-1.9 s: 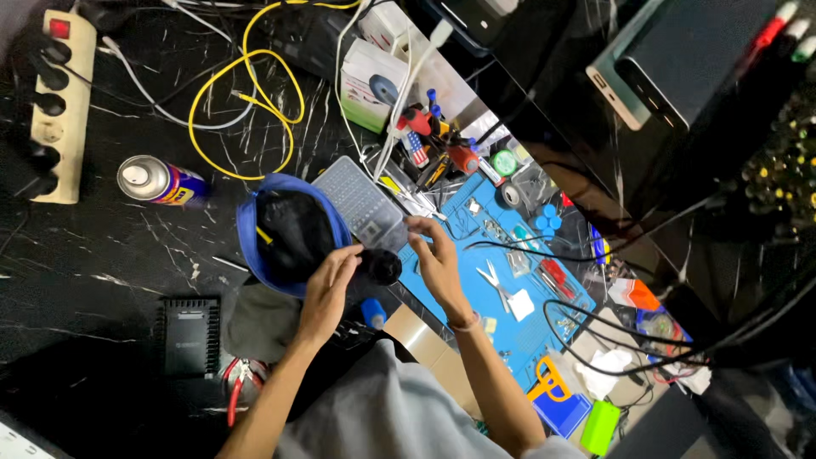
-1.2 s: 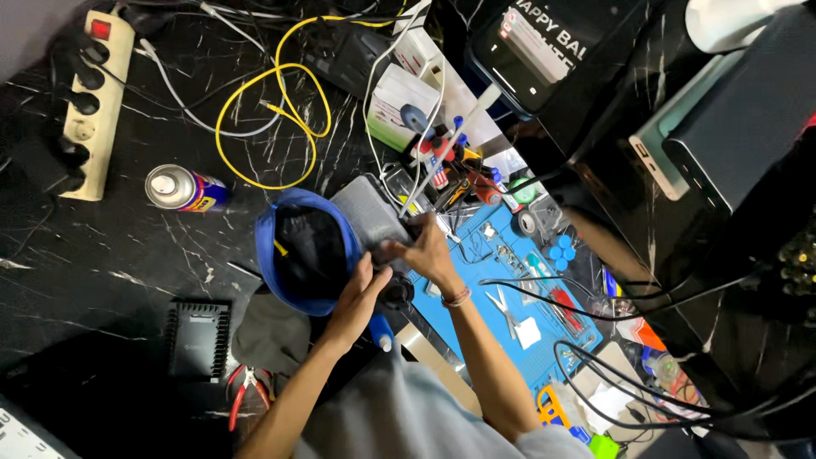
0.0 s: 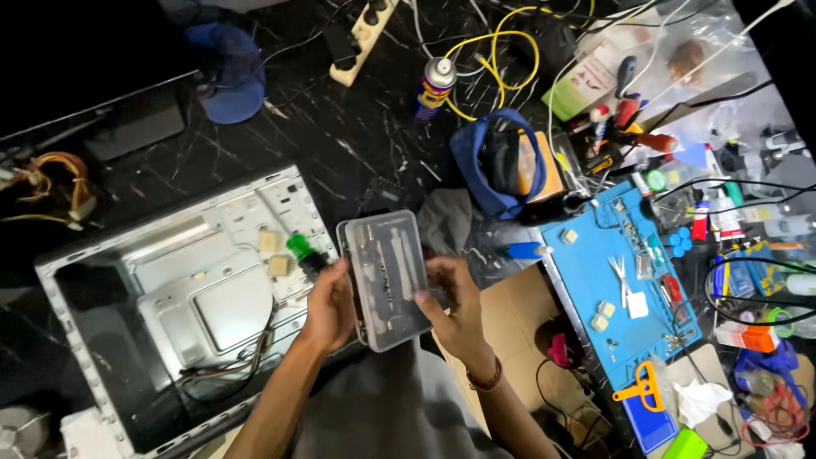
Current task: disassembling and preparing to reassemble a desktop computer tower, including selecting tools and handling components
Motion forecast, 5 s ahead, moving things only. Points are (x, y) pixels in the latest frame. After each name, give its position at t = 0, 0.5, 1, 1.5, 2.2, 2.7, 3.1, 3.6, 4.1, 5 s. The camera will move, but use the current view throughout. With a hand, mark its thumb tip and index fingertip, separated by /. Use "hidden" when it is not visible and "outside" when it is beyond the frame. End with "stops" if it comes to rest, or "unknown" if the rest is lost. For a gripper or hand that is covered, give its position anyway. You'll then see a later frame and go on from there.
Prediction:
screwdriver bit set case with clear lids: (386, 279) (305, 296) (284, 319) (304, 327) (304, 342) (342, 319) (352, 323) (298, 348) (210, 368) (250, 336)
precision screwdriver handle: hidden hidden hidden hidden hidden hidden (349, 287) (259, 364) hidden hidden
left hand: (347, 255)/(385, 253) (312, 327)/(274, 253) (262, 291)/(275, 273) (264, 290)/(287, 269) (260, 300)/(311, 274) (295, 293)/(301, 266) (299, 289)/(322, 273) (218, 323)/(270, 325) (234, 362)/(205, 314) (269, 372)/(223, 331)
right hand: (415, 290)/(426, 259) (300, 342)/(325, 256) (301, 342)/(314, 287) (330, 325)/(344, 310) (289, 351)/(284, 295) (320, 304)/(303, 276) (312, 295)/(319, 278) (265, 346)/(274, 336) (238, 384)/(247, 329) (282, 335)/(270, 321)

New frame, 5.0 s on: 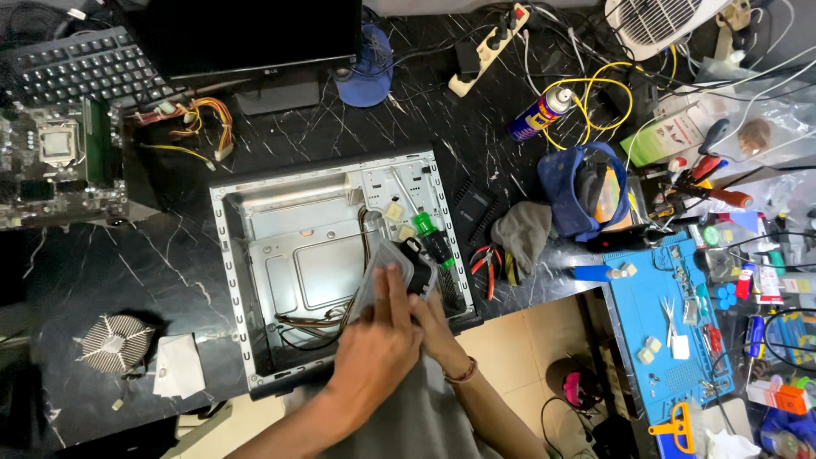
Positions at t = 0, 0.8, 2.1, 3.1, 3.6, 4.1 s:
screwdriver bit set case with clear lids: (398, 280) (417, 290) (432, 296) (435, 299) (435, 300) (429, 305)
left hand: (412, 314)/(393, 266) (324, 276)/(323, 229) (401, 289)/(409, 281) (410, 288)/(416, 269) (410, 285)/(411, 264) (398, 283)/(407, 255)
right hand: (410, 289)/(391, 277) (462, 266)/(403, 246) (482, 277)/(411, 245) (479, 276)/(420, 253) (482, 277)/(416, 245) (475, 277)/(420, 252)

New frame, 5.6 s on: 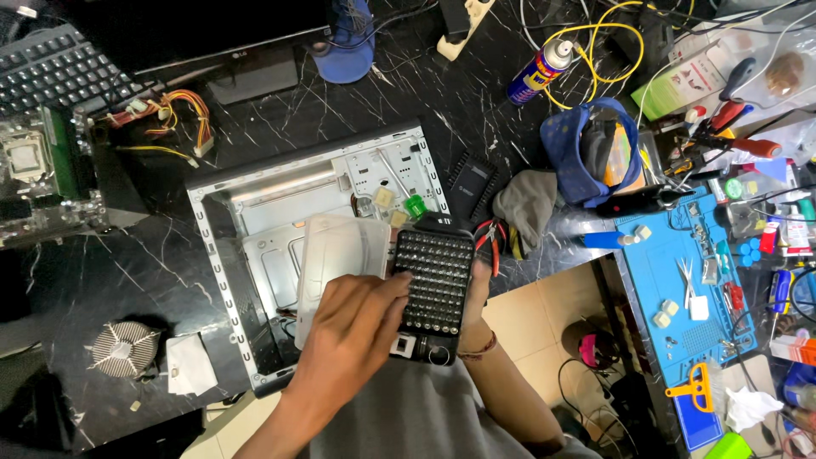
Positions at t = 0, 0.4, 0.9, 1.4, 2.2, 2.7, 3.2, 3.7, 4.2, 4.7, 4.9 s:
screwdriver bit set case with clear lids: (427, 291) (427, 291) (429, 290) (425, 293) (400, 297) (413, 288) (449, 300) (477, 290) (483, 286) (484, 287) (476, 291)
precision screwdriver handle: hidden hidden hidden hidden hidden hidden (494, 344) (511, 332) (517, 323) (531, 300) (522, 312)
left hand: (402, 301)/(406, 280) (404, 307)/(409, 281) (384, 299)/(392, 271) (395, 296)/(414, 277) (383, 304)/(382, 297) (401, 295)/(403, 287) (438, 305)/(448, 294) (471, 287)/(475, 289) (474, 278)/(480, 270) (470, 275)/(471, 265) (462, 278)/(467, 262)
right hand: (476, 262)/(411, 235) (474, 262)/(402, 233) (473, 254)/(408, 234) (471, 264)/(408, 238) (433, 255)/(396, 257) (427, 278)/(416, 264) (462, 294)/(455, 275) (481, 285)/(477, 262) (486, 282)/(488, 249) (496, 261)/(482, 254) (491, 268)/(479, 262)

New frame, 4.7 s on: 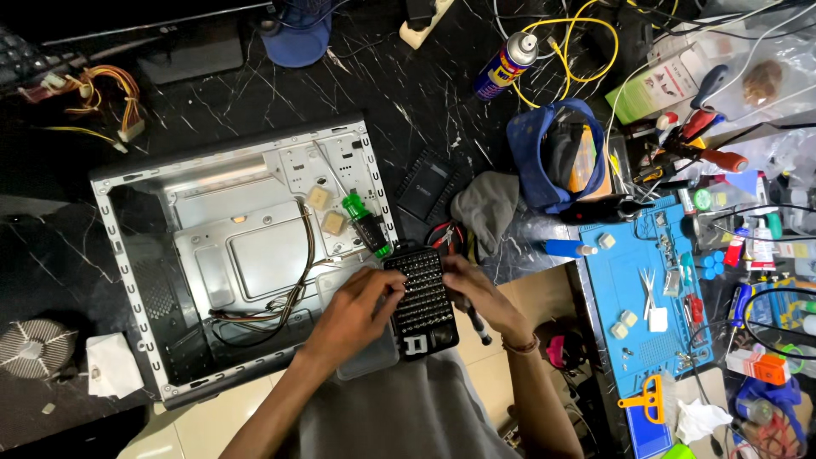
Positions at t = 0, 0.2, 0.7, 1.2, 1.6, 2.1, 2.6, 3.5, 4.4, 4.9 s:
screwdriver bit set case with clear lids: (418, 303) (414, 305) (403, 313) stops
precision screwdriver handle: (473, 316) (465, 327) (481, 300) (434, 292) (432, 295) (432, 292) (428, 279) (427, 255) (417, 221) (417, 219)
small metal screwdriver bit: (400, 282) (400, 279) (394, 277) (401, 267) (408, 278) (411, 279) (409, 264) (404, 237) (389, 207) (389, 205)
left hand: (402, 291)/(402, 281) (395, 293)/(398, 277) (389, 289)/(392, 269) (385, 262)/(385, 248) (395, 273)/(391, 257) (404, 278)/(401, 264) (403, 265)/(393, 241) (373, 260)/(374, 255) (344, 163)/(341, 159) (350, 155)/(349, 152)
right hand: (439, 274)/(428, 264) (436, 280)/(427, 271) (474, 259)/(470, 231) (429, 300)/(400, 278) (427, 301)/(396, 277) (428, 297)/(397, 280) (432, 271)/(416, 248) (407, 257)/(399, 243) (395, 222)/(385, 210) (401, 213)/(390, 207)

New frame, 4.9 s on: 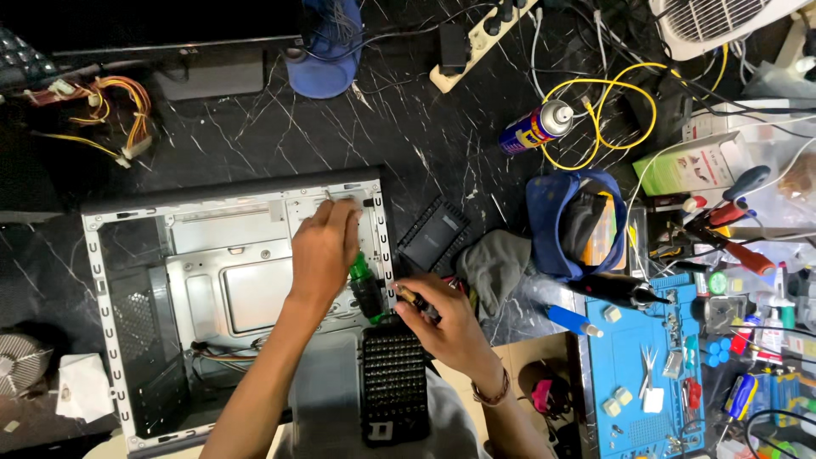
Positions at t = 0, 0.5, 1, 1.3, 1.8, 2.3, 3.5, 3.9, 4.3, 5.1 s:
precision screwdriver handle: (422, 306) (426, 347) (436, 404) (436, 407) (438, 414) (435, 412) (436, 406) (435, 404) (433, 398) (432, 392)
small metal screwdriver bit: (394, 286) (407, 322) (418, 371) (417, 375) (413, 385) (410, 380) (413, 381) (411, 380) (410, 371) hidden
left hand: (360, 221)/(360, 218) (388, 317)/(402, 314) (402, 361)/(420, 357) (404, 373)/(420, 367) (403, 389)/(417, 381) (402, 387)/(413, 380) (407, 379)/(411, 377) (406, 379)/(410, 377) (404, 370)/(407, 376) (355, 352)/(358, 360)
right hand: (406, 299)/(395, 286) (426, 365)/(407, 329) (436, 409)/(408, 373) (437, 415)/(409, 380) (438, 417)/(403, 386) (434, 412)/(401, 388) (430, 414)/(407, 389) (433, 414)/(410, 386) (429, 405)/(412, 379) (434, 380)/(421, 392)

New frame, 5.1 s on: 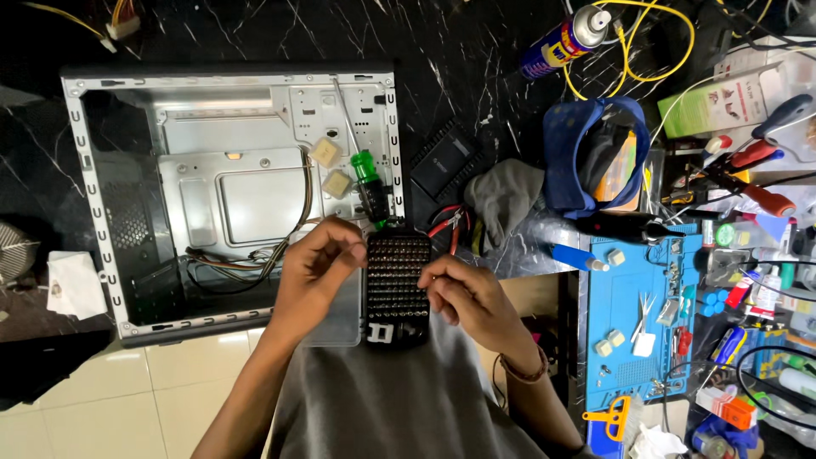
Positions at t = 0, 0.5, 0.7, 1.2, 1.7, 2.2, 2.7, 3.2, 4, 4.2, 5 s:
precision screwdriver handle: (437, 292) (431, 288) (429, 281) (425, 241) (365, 228) (363, 225) (368, 225) (370, 224) (373, 223) (372, 223) (394, 260)
left hand: (359, 244)/(362, 251) (351, 244)/(354, 250) (354, 249)/(357, 257) (404, 311)/(403, 317) (363, 279)/(363, 286) (363, 271)/(364, 278) (366, 270)/(367, 278) (366, 270)/(369, 279) (368, 270)/(369, 279) (369, 270)/(369, 279) (377, 324)/(370, 329)
right hand: (440, 280)/(425, 292) (413, 280)/(401, 291) (418, 272)/(401, 275) (431, 203)/(414, 200) (395, 270)/(393, 253) (387, 290)/(383, 287) (386, 285)/(381, 286) (386, 286)/(385, 287) (400, 287)/(385, 287) (390, 287)/(385, 287) (441, 244)/(431, 245)

